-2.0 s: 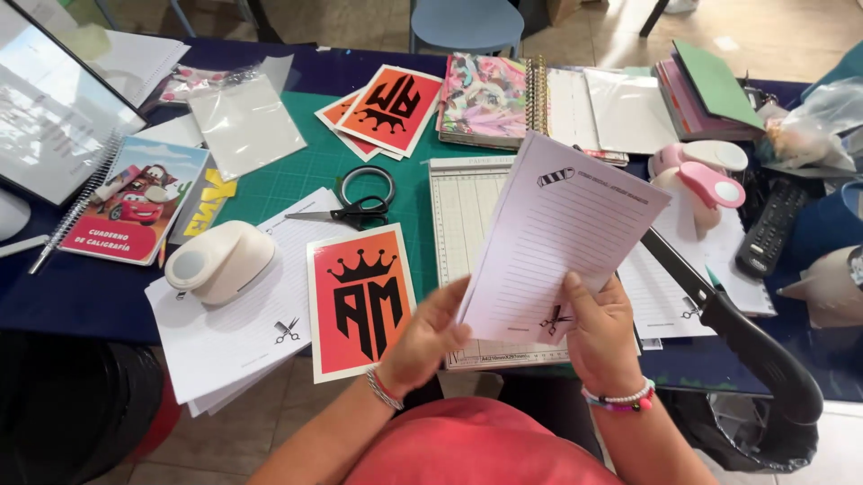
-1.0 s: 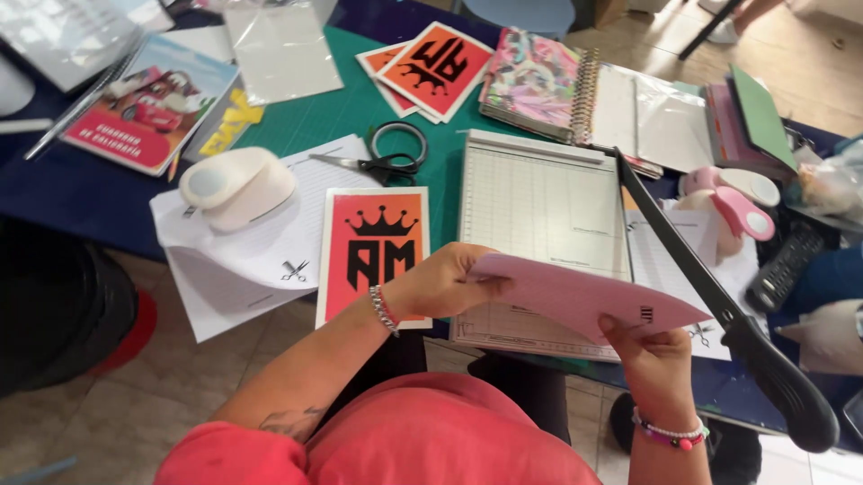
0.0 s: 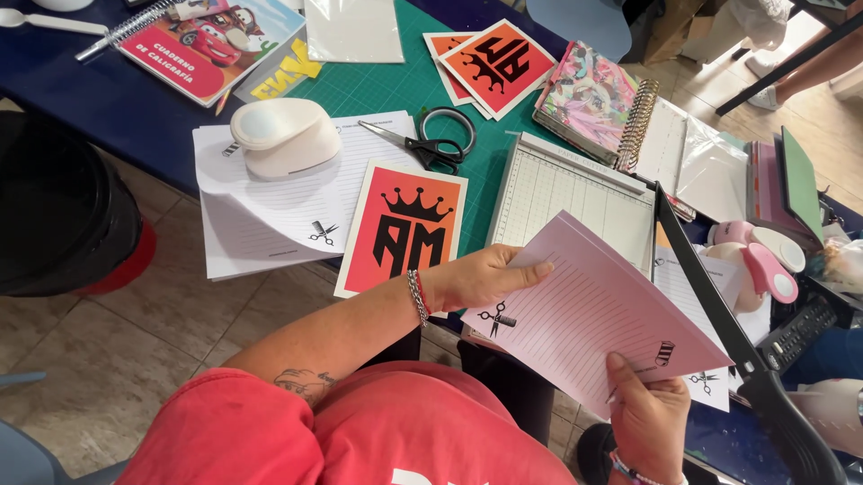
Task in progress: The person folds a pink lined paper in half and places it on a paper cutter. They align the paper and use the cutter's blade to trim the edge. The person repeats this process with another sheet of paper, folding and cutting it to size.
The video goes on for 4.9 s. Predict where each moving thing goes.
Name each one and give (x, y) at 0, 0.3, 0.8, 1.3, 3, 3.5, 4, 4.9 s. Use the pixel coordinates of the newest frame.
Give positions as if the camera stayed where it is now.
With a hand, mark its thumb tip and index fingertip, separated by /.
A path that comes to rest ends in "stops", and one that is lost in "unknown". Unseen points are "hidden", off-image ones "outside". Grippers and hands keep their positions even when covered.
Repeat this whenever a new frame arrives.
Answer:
small stack of pinkish lined sheets: (593, 314) (590, 314) (586, 326) (600, 307) (599, 293) hidden hidden (600, 285)
black paper cutter blade arm: (728, 330) (728, 330) (728, 330) (728, 330) (686, 332) (683, 339) (666, 343) (666, 343)
left hand: (550, 268)/(571, 279) (552, 269)/(552, 290) (554, 275)/(556, 262) (613, 255)/(617, 247) (615, 235)/(610, 214) unknown
right hand: (615, 357)/(629, 333) (610, 357)/(621, 343) (596, 377)/(604, 365) (621, 395)/(607, 383) (691, 455)/(724, 447) (685, 470)/(719, 450) (600, 416)/(632, 392) (587, 390)/(624, 365)

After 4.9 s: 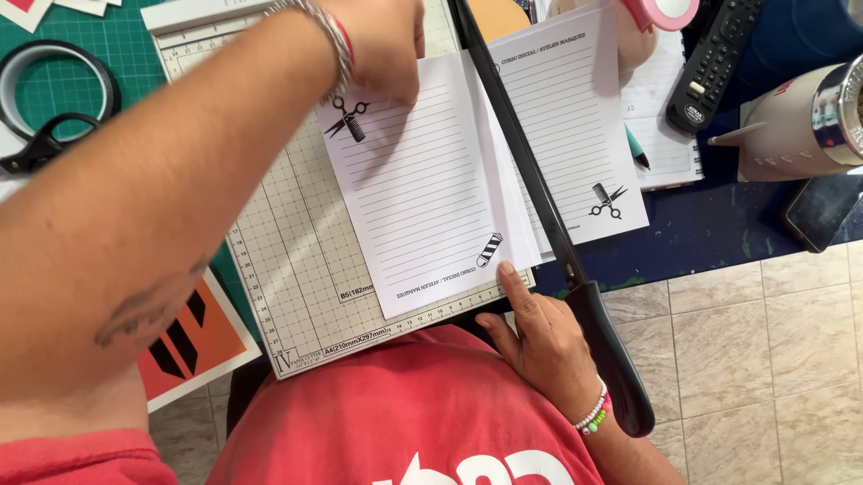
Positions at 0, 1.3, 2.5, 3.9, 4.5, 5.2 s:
small stack of pinkish lined sheets: (429, 182) (435, 185) (430, 191) (365, 290) (374, 262) (314, 195)
black paper cutter blade arm: (546, 209) (553, 229) (541, 227) (593, 216) stops
left hand: (394, 96)/(403, 79) (506, 230)/(460, 85) (511, 232)/(468, 87) (235, 296)/(248, 266) (246, 308)/(269, 289) (219, 253)/(251, 251)
right hand: (483, 316)/(506, 271) (611, 382)/(621, 283) (568, 346)/(587, 288) (481, 309)/(473, 297) (459, 248)/(455, 237) (430, 231)/(445, 199)

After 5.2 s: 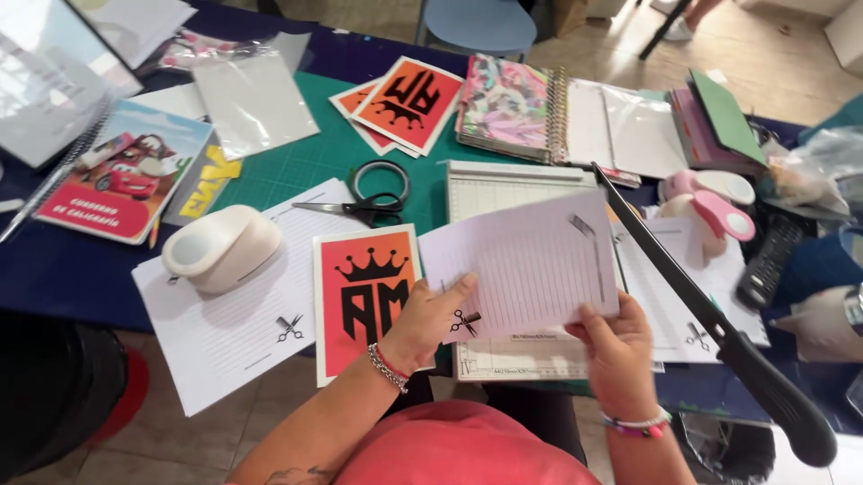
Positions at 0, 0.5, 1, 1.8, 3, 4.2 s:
small stack of pinkish lined sheets: (523, 267) (532, 270) (555, 279) (566, 282) (578, 301) (580, 294)
left hand: (471, 278)/(473, 288) (486, 281)/(486, 271) (511, 284)/(520, 269) (517, 294)/(529, 295) (549, 298)/(562, 311) (533, 298)/(541, 294)
right hand: (584, 311)/(595, 295) (559, 310)/(574, 301) (593, 303)/(600, 280) (589, 303)/(597, 285) (591, 311)/(597, 298) (591, 325)/(598, 317)

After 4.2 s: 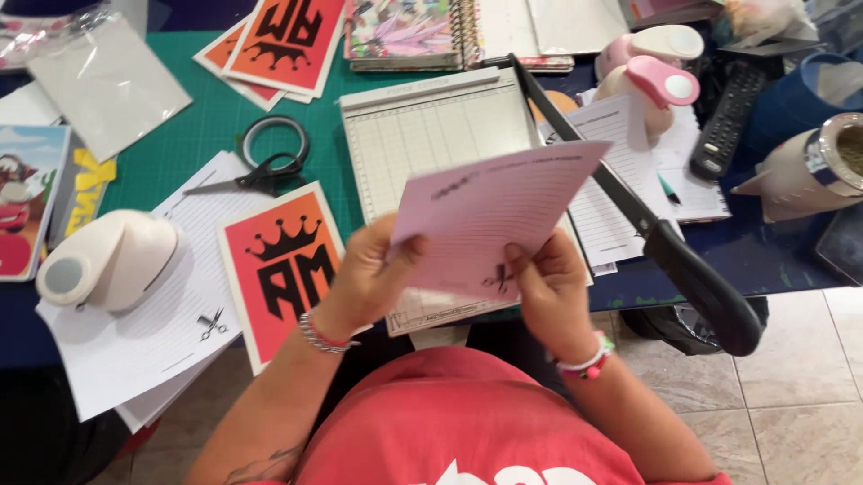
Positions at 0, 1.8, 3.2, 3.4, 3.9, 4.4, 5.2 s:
small stack of pinkish lined sheets: (488, 220) (478, 199) (487, 202) stops
black paper cutter blade arm: (627, 202) (593, 234) (586, 218) stops
left hand: (428, 239)/(441, 231) (483, 145)/(475, 158) (478, 148)/(470, 153) (479, 148)/(473, 157) (495, 146)/(502, 149) (511, 146)/(505, 143) (573, 231)/(544, 161)
right hand: (513, 248)/(518, 238) (668, 396)/(680, 377) (550, 327)/(556, 316) (528, 315)/(555, 269) (513, 296)/(570, 236) (516, 290)/(569, 239) (518, 289)/(570, 232)

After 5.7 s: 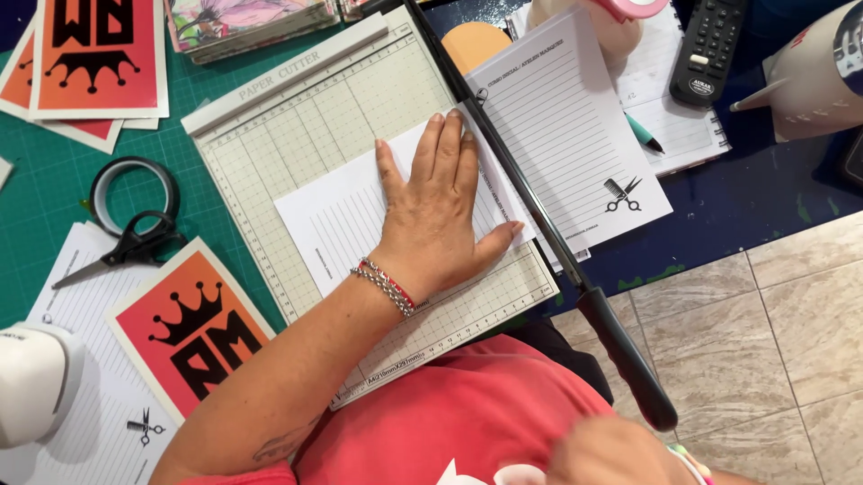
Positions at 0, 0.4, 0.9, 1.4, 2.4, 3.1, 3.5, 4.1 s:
small stack of pinkish lined sheets: (402, 216) (402, 220) (405, 222) (397, 217) (407, 256) (408, 350) (379, 299) (336, 264)
black paper cutter blade arm: (533, 209) (533, 209) (540, 227) (531, 215) (549, 205) (529, 206) stops
left hand: (523, 225)/(470, 134) (523, 223)/(469, 133) (524, 226)/(471, 134) (527, 229)/(472, 138) (501, 255)/(471, 170) (337, 361)/(330, 299) (301, 382)/(292, 352) (307, 294)/(288, 259)
right hand: outside/(550, 452) (580, 385)/(625, 306) (588, 348)/(606, 281) (582, 334)/(590, 283) (579, 383)/(659, 312) (495, 350)/(492, 333) (454, 273)/(463, 262) (423, 299)/(430, 248)

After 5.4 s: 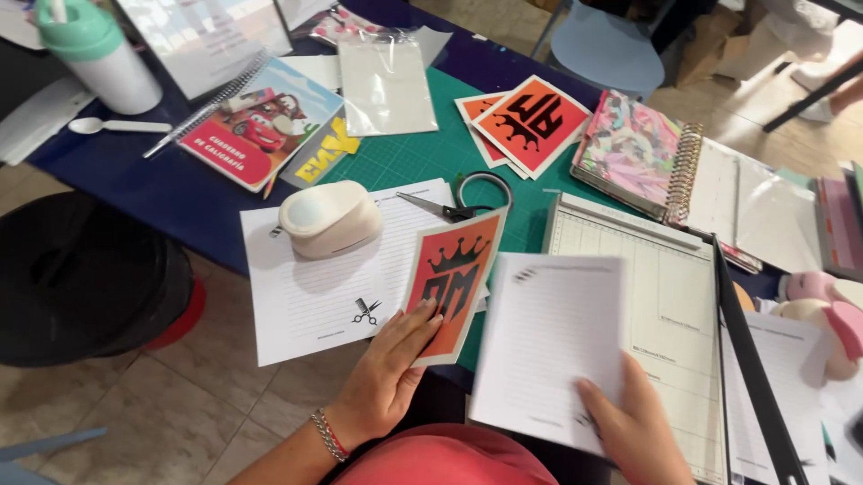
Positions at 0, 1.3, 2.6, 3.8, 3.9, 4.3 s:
small stack of pinkish lined sheets: (550, 350) (550, 349) (479, 340) hidden hidden hidden
red-orange AM crown card: (448, 287) (548, 337) (485, 332) (471, 284) stops
large stack of white lined sheets: (337, 269) (350, 265) (347, 248) (328, 273) (325, 274) (310, 279)
left hand: (426, 364)/(440, 321) (348, 355)/(353, 312) (334, 315)/(343, 300) (305, 381)/(242, 316) (301, 383)/(237, 317) (294, 386)/(228, 318)
right hand: (582, 380)/(591, 352) (581, 376)/(579, 342) (515, 365)/(513, 341) (354, 357)/(347, 301) (350, 352)/(339, 302) (336, 338)/(328, 318)

